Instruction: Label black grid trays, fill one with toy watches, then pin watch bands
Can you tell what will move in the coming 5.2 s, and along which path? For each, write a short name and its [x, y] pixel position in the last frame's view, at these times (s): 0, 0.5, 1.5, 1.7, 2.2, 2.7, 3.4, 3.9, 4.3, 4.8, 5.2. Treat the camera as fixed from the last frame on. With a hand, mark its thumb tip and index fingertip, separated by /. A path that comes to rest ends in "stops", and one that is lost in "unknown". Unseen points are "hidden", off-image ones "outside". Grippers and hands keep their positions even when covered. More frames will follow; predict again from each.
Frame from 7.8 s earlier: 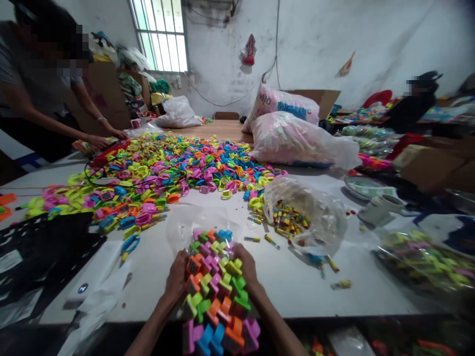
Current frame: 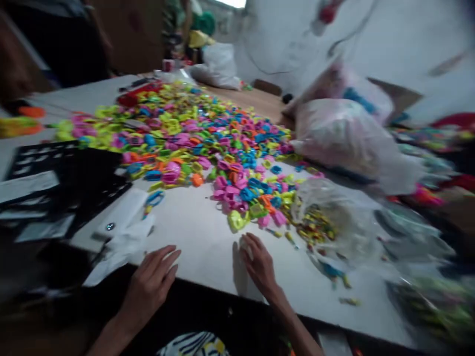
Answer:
yellow toy watch: [237, 221] [244, 212] [237, 257] [238, 264] [248, 266] [249, 270] [245, 278] [200, 218] [188, 194] stops
yellow toy watch: hidden [249, 222] [249, 222] [249, 222] [249, 222] [249, 222] [249, 222] [249, 222] [246, 226] [243, 232] [241, 240]
small yellow-capped tube: hidden [303, 248] [253, 248] [254, 254] [264, 259] [263, 262] [258, 269] [206, 213] hidden hidden hidden
small yellow-capped tube: hidden hidden [280, 233] [280, 233] [280, 233] [280, 233] [280, 233] [280, 233] [275, 232] [268, 234] [265, 241]
left hand: [172, 267]/[182, 253] [246, 220]/[242, 217] [241, 253]/[239, 252] [243, 260]/[244, 261] [249, 263]/[253, 268] [250, 269]/[257, 274] [255, 272]/[248, 272] [207, 223]/[204, 222] [256, 235]/[256, 229] [251, 235]/[246, 234] [251, 243]/[244, 238]
right hand: [248, 250]/[244, 238] [300, 247]/[297, 241] [258, 250]/[250, 246] [259, 256]/[251, 250] [270, 263]/[259, 255] [269, 266]/[262, 259] [263, 271]/[258, 269] [268, 245]/[266, 232] [276, 234]/[274, 228] [268, 238]/[266, 238] [261, 241]/[264, 240]

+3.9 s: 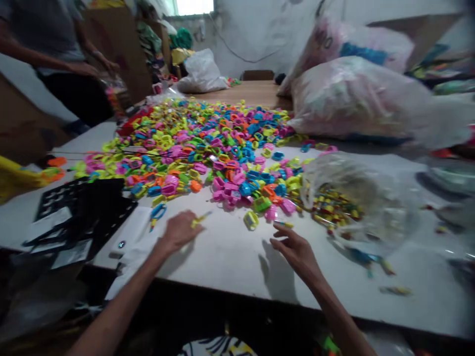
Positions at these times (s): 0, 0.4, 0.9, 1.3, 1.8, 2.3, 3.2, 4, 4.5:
yellow toy watch: [195, 223] [181, 202] stops
yellow toy watch: [251, 220] [247, 224] [241, 230] [238, 239] [231, 242] [236, 248] hidden [187, 202] [187, 202]
green toy watch: hidden [262, 207] [262, 207] [262, 207] [262, 207] [262, 207] [262, 207] [252, 223] [249, 239]
small yellow-capped tube: [284, 224] [282, 223] [271, 227] [262, 236] [252, 238] [255, 243] hidden hidden hidden
small yellow-capped tube: [396, 291] [396, 291] [396, 291] [396, 291] [396, 291] [396, 291] [403, 288] [266, 227] [263, 238]
left hand: [204, 227]/[202, 227] [260, 230]/[260, 225] [250, 232]/[245, 231] [248, 240]/[242, 236] [243, 243]/[233, 238] [249, 251]/[245, 243] unknown
right hand: [271, 239]/[270, 226] [284, 226]/[281, 220] [272, 232]/[270, 232] [258, 236]/[263, 235] [250, 239]/[254, 238] [251, 244]/[255, 243] [379, 274]/[393, 277] [269, 228]/[268, 226] [267, 238]/[265, 237]

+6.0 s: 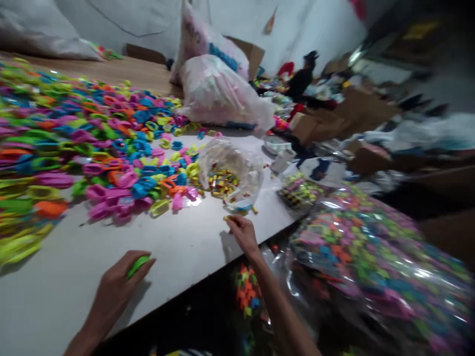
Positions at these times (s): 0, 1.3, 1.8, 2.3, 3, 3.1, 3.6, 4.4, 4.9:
green toy watch: [137, 266] [163, 258] [168, 256] [181, 249] [175, 253] [172, 255] [163, 257] [96, 252] [49, 248]
small yellow-capped tube: [254, 210] hidden hidden [195, 232] [184, 241] [179, 245] [174, 244] hidden hidden
left hand: [157, 261]/[154, 256] [179, 256]/[176, 256] [183, 254]/[179, 254] [195, 247]/[193, 243] [187, 252]/[188, 247] [185, 252]/[187, 247] [178, 256]/[176, 248] [113, 225]/[107, 219] [99, 205]/[103, 198]

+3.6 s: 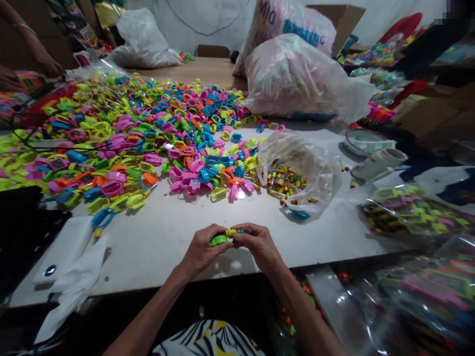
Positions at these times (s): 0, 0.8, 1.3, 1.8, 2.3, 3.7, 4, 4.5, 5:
green toy watch: [218, 240] [170, 219] [141, 207] stops
pink toy watch: hidden hidden [181, 187] [182, 203] [178, 197] [150, 237] [172, 230] [181, 239] [182, 243]
small yellow-capped tube: [233, 232] hidden hidden [151, 193] [151, 193] [151, 193] hidden hidden hidden
small yellow-capped tube: hidden hidden hidden hidden hidden [236, 203] [224, 213] [192, 231] [192, 234]
left hand: [232, 243]/[229, 236] [181, 201]/[178, 196] [175, 183]/[177, 178] [182, 199]/[181, 195] [183, 196]/[184, 189] [157, 225]/[156, 224] [187, 228]/[186, 224] [199, 238]/[195, 231] [199, 243]/[199, 233]
right hand: [234, 235]/[232, 230] [236, 209]/[236, 202] [266, 186]/[264, 182] [245, 190]/[250, 182] [222, 201]/[222, 196] [231, 216]/[227, 213] [224, 216]/[224, 219] [198, 227]/[195, 233] [198, 232]/[204, 246]

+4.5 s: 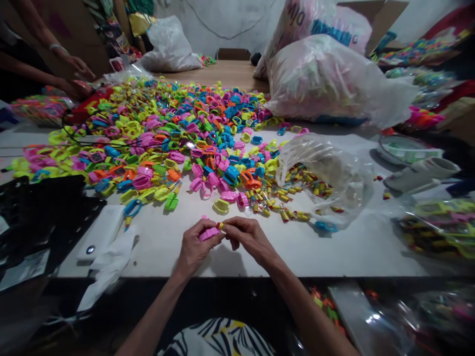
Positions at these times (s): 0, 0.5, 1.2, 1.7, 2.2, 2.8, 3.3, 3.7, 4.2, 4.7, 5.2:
pink toy watch: [209, 233] [210, 237] [184, 228] [177, 199] stops
pink toy watch: [205, 219] [205, 219] [205, 219] [207, 223] [214, 232] [214, 236] [218, 243] [199, 227] [179, 211] stops
yellow toy watch: [221, 207] [221, 207] [221, 207] [221, 207] [221, 207] [221, 207] [221, 207] [221, 207] [224, 224] [221, 229] [223, 233]
small yellow-capped tube: [221, 226] [222, 230] [198, 218] [185, 190] [185, 190] [185, 190] [185, 190] hidden hidden hidden hidden
small yellow-capped tube: hidden hidden hidden [255, 207] [224, 225] [225, 229] [225, 238] hidden hidden hidden hidden
small yellow-capped tube: hidden hidden hidden hidden hidden hidden hidden [253, 209] [235, 219] [232, 226] [230, 231]
left hand: [223, 235]/[218, 228] [223, 240]/[223, 230] [196, 231]/[196, 225] [217, 226]/[212, 225] [226, 234]/[221, 230] [228, 238]/[224, 230] [228, 246]/[223, 245] [205, 214]/[204, 205] [230, 225]/[219, 225] [229, 232]/[218, 237] [228, 235]/[221, 236]
right hand: [225, 224]/[220, 229] [224, 229]/[228, 243] [235, 223]/[231, 227] [256, 209]/[256, 211] [227, 224]/[227, 222] [230, 226]/[228, 228] [228, 237]/[228, 241] [255, 215]/[249, 210] [237, 220]/[232, 222] [234, 227]/[227, 228] [232, 227]/[232, 243]

